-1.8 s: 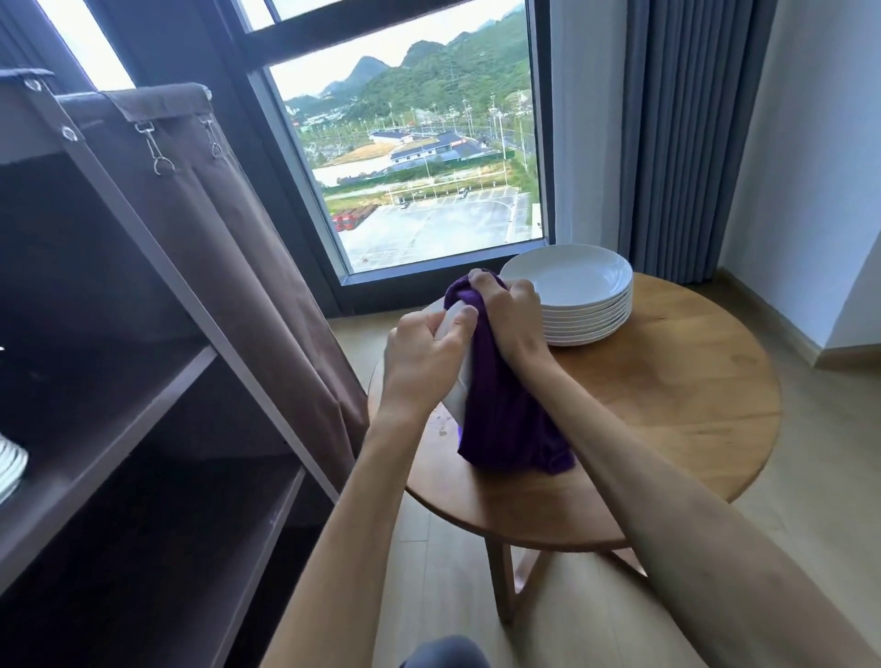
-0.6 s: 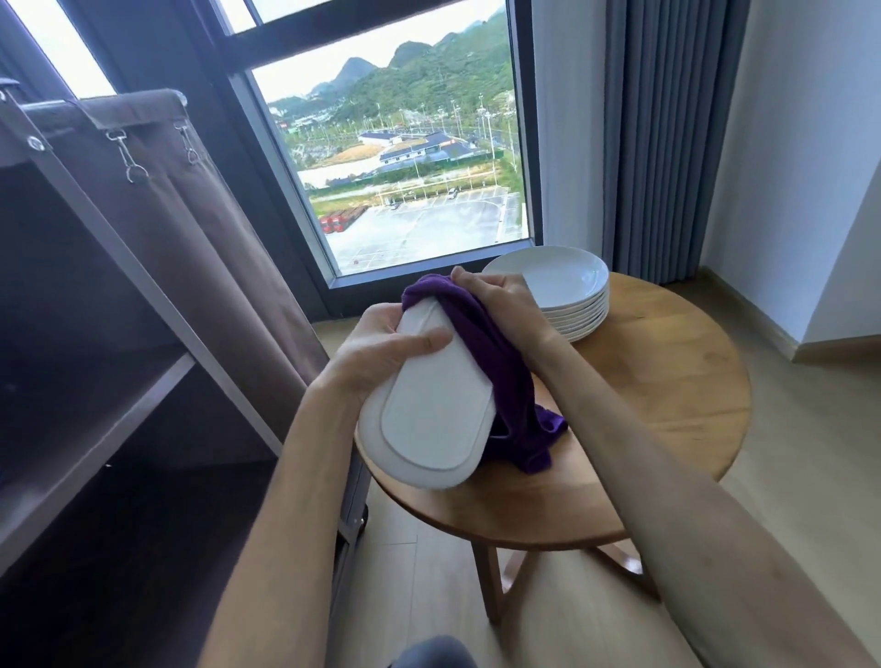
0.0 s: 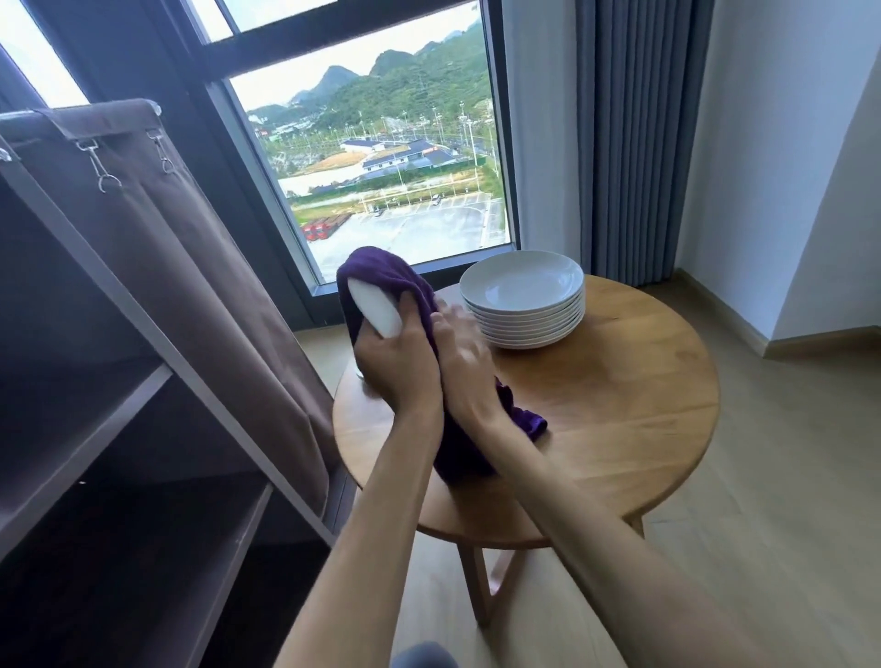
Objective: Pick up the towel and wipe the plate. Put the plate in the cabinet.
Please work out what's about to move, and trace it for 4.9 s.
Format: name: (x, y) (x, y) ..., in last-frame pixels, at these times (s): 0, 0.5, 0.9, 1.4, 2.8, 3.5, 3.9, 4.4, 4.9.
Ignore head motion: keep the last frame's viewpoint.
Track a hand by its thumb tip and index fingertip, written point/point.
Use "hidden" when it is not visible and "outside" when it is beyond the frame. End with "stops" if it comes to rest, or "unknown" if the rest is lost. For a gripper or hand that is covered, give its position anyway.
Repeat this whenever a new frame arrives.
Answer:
purple towel: (447, 372) (466, 404) (486, 411) (473, 415) (482, 404) stops
white oblong plate: (383, 324) (449, 359) (437, 362) (416, 355) (116, 454) outside outside outside outside
left hand: (397, 296)/(395, 303) (440, 347)/(453, 330) (400, 341)/(389, 314) (372, 346)/(363, 309) (64, 476)/outside unknown
right hand: (439, 313)/(431, 293) (461, 340)/(456, 330) (477, 329)/(446, 331) (458, 323)/(437, 338) (262, 411)/(272, 374) outside outside outside outside

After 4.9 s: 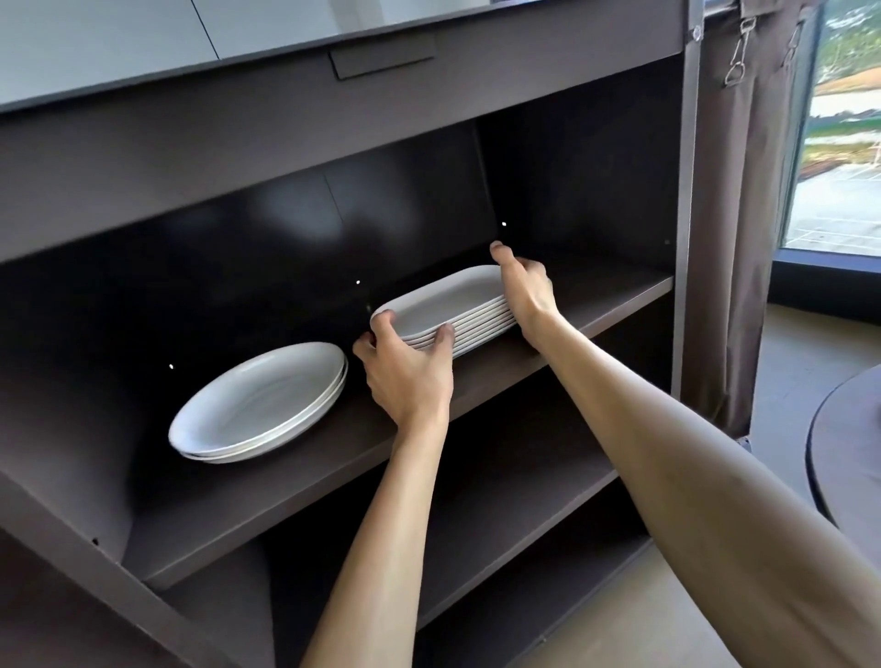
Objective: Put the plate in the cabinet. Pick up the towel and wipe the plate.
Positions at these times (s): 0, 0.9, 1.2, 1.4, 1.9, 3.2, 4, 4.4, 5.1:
white oblong plate: (443, 302) (475, 291) stops
left hand: (450, 323)/(394, 313) (479, 298)/(429, 269) (799, 317)/(777, 282) outside outside outside outside outside outside
right hand: (496, 241)/(492, 260) (572, 230)/(562, 248) outside outside outside outside outside outside outside

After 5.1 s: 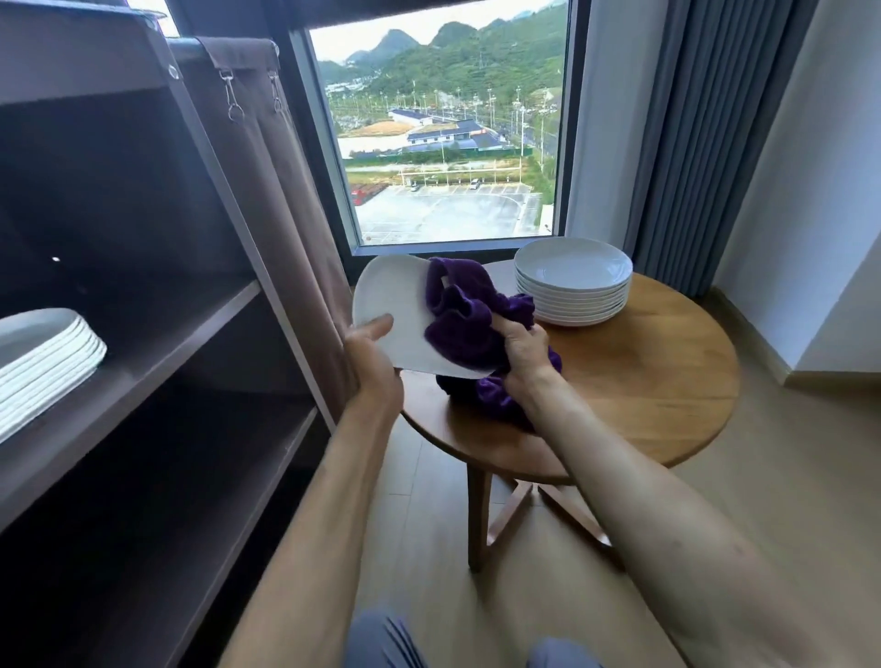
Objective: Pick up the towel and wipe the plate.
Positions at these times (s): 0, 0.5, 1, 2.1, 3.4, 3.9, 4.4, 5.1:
purple towel: (475, 328) (485, 344) (503, 304) (454, 282) hidden (515, 322) (522, 336) (494, 356)
white oblong plate: (420, 317) (429, 284) (465, 314) (447, 332) hidden (467, 349) (461, 312) (440, 345)
left hand: (393, 315)/(395, 302) (404, 286)/(431, 286) (444, 289)/(459, 281) (422, 317)/(436, 301) unknown
right hand: (471, 317)/(478, 315) (437, 346)/(447, 344) (481, 279)/(508, 265) (456, 252)/(457, 227) unknown

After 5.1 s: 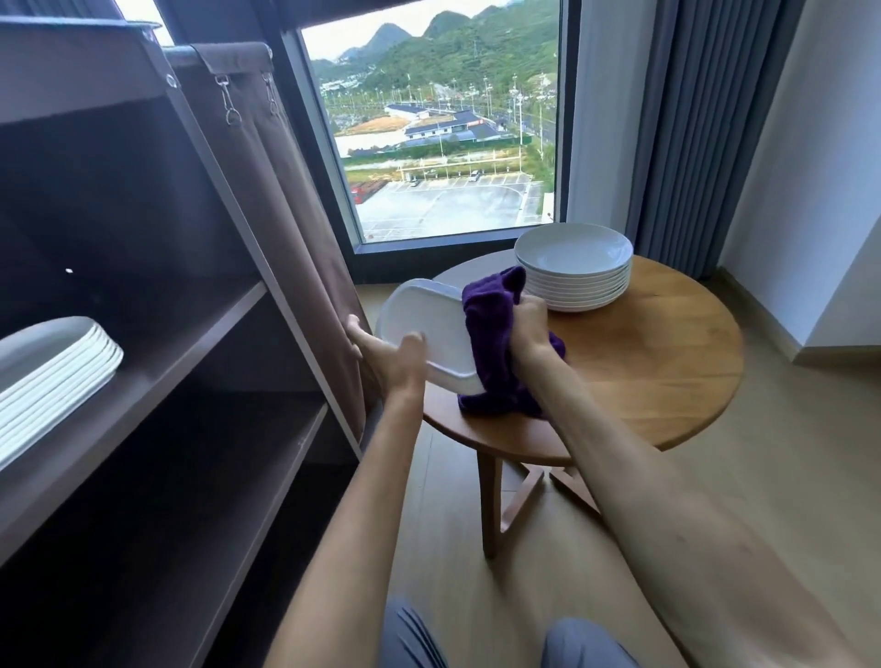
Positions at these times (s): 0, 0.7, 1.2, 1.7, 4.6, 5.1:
purple towel: (496, 342) (511, 337) (513, 327) (515, 318) hidden (511, 320)
white oblong plate: (443, 335) (467, 340) (510, 350) (482, 366) hidden (428, 293)
left hand: (419, 332)/(367, 323) (426, 348)/(451, 319) (472, 367)/(489, 346) (513, 339)/(522, 302) unknown
right hand: (499, 305)/(506, 314) (530, 277)/(516, 305) unknown

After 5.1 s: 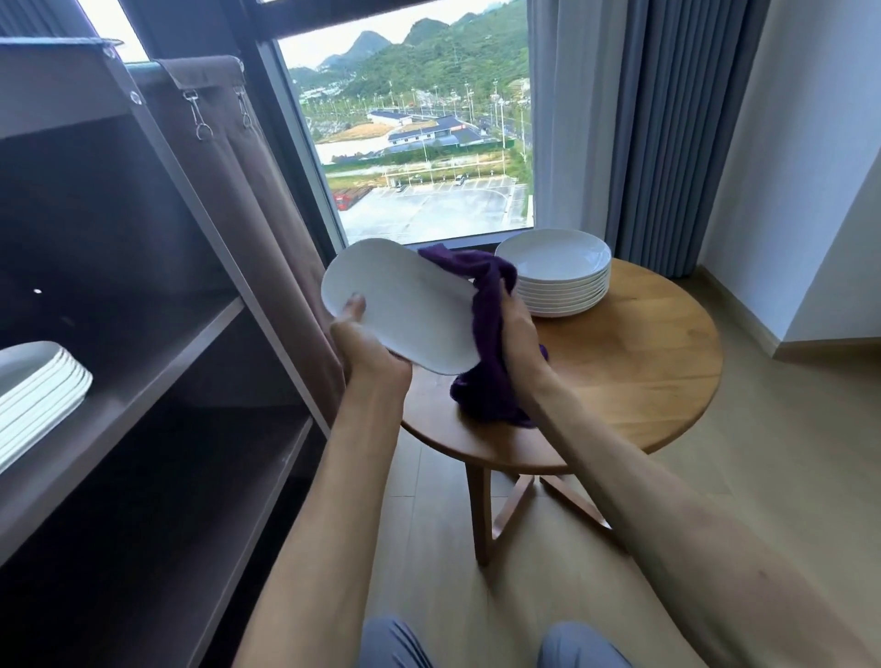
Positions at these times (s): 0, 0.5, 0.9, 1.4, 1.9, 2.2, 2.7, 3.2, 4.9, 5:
purple towel: (490, 331) (479, 331) (495, 334) (475, 318) (454, 323) (472, 342) (485, 356) (501, 317) (528, 324) (526, 323)
white oblong plate: (406, 306) (461, 367) (446, 326) (450, 324) (424, 328) (416, 333) (443, 301) (455, 339) (509, 352) (493, 353)
left hand: (369, 295)/(373, 293) (462, 326)/(474, 331) (474, 346)/(425, 259) (446, 313)/(448, 296) (394, 296)/(420, 282) (401, 302)/(419, 286) (425, 318)/(419, 289) (430, 314)/(418, 326) (490, 386)/(505, 390) (475, 357)/(501, 371)
right hand: (477, 291)/(470, 279) (472, 254)/(461, 279) (467, 242)/(473, 279) (472, 247)/(489, 250) (429, 270)/(424, 264) (401, 297)/(396, 274) (503, 260)/(497, 278) (467, 251)/(473, 278) (542, 247)/(546, 275) (535, 224)/(530, 259)

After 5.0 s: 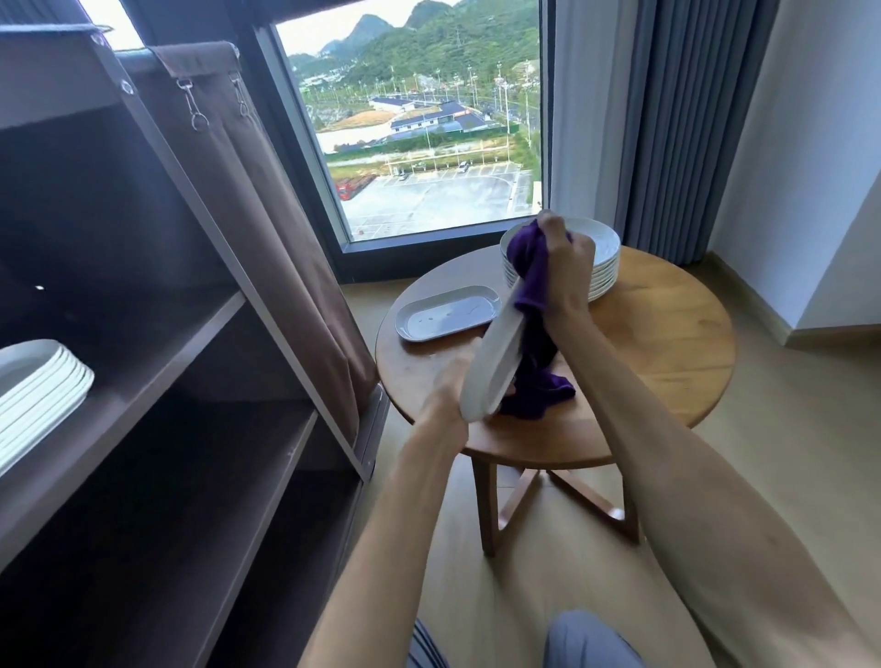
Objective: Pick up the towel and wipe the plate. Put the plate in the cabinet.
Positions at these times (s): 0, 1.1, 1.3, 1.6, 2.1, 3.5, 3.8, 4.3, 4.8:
purple towel: (534, 324) (527, 319) (545, 355) (519, 375) stops
white oblong plate: (498, 347) (479, 323) (459, 311) (406, 267) (319, 277) outside outside outside outside
left hand: (480, 352)/(507, 366) (449, 311)/(460, 310) (412, 311)/(426, 304) (391, 282)/(401, 295) (358, 294)/(296, 263) outside outside outside (226, 281)/(183, 243)
right hand: (542, 213)/(537, 250) (526, 237)/(517, 267) (541, 270)/(547, 288) (511, 229)/(494, 257) (414, 232)/(400, 214) outside/(4, 321) outside/(30, 326) outside/(29, 325) (249, 247)/(242, 254)

